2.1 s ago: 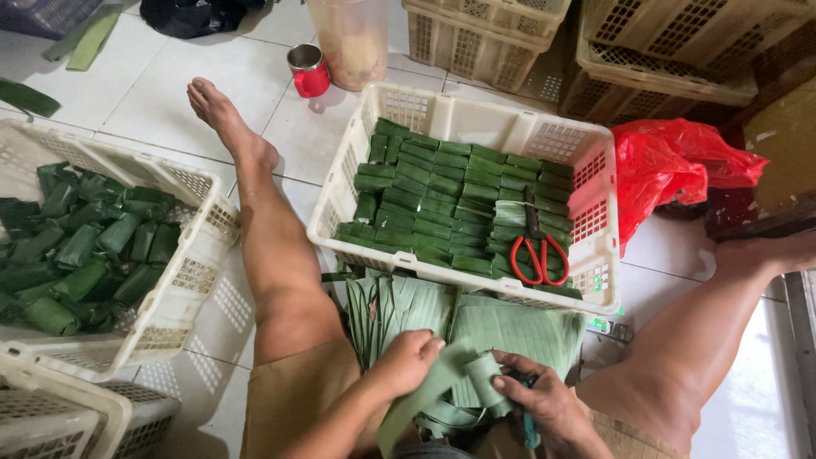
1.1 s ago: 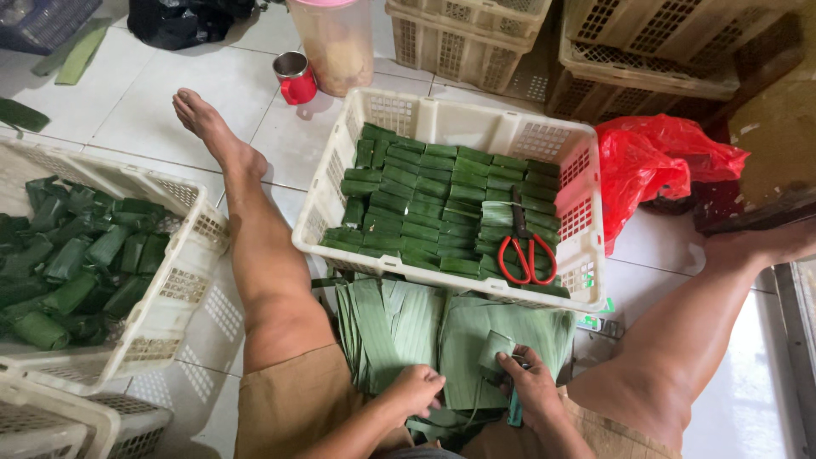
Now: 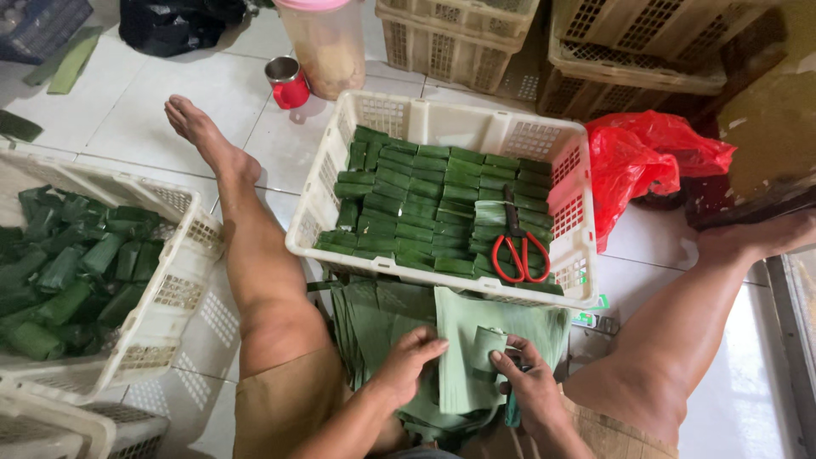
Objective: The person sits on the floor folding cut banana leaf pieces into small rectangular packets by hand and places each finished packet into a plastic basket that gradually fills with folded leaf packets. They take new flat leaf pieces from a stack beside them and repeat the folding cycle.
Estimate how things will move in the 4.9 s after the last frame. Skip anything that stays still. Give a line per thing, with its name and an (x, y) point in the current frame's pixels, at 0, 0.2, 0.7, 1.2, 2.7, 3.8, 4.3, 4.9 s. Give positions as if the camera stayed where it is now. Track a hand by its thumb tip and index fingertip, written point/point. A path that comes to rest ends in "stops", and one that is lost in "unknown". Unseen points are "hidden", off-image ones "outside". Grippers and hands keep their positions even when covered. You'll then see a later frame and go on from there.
banana leaf wrapper sheet: (465, 351) (477, 361) (458, 367) (449, 361) (442, 396) (451, 412) (452, 422) (437, 409)
teal stapler: (513, 400) (508, 401) (499, 413) (479, 389) hidden (506, 396) (505, 397) (488, 406)
left hand: (446, 339)/(445, 341) (449, 340)/(462, 340) (471, 368)/(474, 352) (465, 365)/(462, 334) (460, 368)/(460, 348) (446, 368)/(453, 371) (468, 391)/(457, 383) (455, 351)/(467, 372)
right hand: (497, 356)/(501, 343) (493, 354)/(497, 342) (482, 370)/(478, 359) (453, 386)/(464, 349) (466, 363)/(467, 363) (479, 390)/(480, 381) (481, 386)/(485, 377) (491, 367)/(490, 367)

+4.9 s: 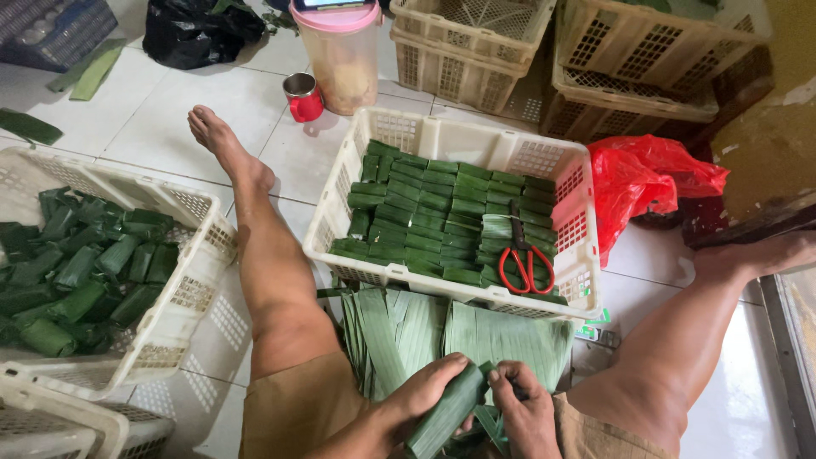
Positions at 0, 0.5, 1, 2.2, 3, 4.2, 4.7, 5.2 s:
banana leaf wrapper sheet: (449, 409) (426, 425) (433, 434) (471, 369) (458, 433) (458, 440) (453, 417) (438, 432)
teal stapler: (491, 416) (477, 424) (469, 428) (509, 414) (507, 417) (497, 423) (507, 403) (476, 431)
left hand: (461, 359)/(472, 381) (450, 380)/(450, 395) (456, 401)/(452, 397) (477, 386)/(464, 343) (449, 410)/(464, 403) (462, 423)/(452, 410) (445, 377)/(457, 394) (448, 388)/(452, 397)
right hand: (494, 378)/(493, 378) (463, 428)/(473, 378) (454, 440)/(465, 393) (485, 416)/(494, 390) (480, 407)/(479, 402) (472, 421)/(474, 403) (484, 391)/(483, 394) (464, 439)/(472, 393)

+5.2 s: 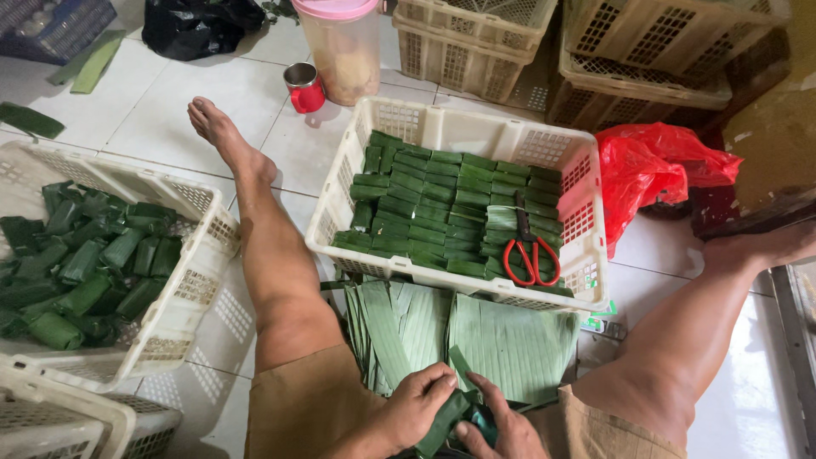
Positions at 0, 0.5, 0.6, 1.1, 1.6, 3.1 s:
banana leaf wrapper sheet: (442, 423) (445, 430) (445, 431) (407, 378) (92, 286) (92, 286)
teal stapler: (481, 422) (474, 427) (473, 426) (495, 389) (470, 371) (475, 361)
left hand: (452, 380)/(457, 389) (460, 394)/(457, 398) (460, 399)/(457, 401) (407, 360)/(416, 358) (288, 304)/(301, 296) (408, 327)/(409, 328)
right hand: (468, 430)/(476, 384) (459, 435)/(472, 394) (459, 433)/(474, 400) (487, 392)/(488, 356) (461, 363)/(462, 356) (455, 350)/(458, 350)

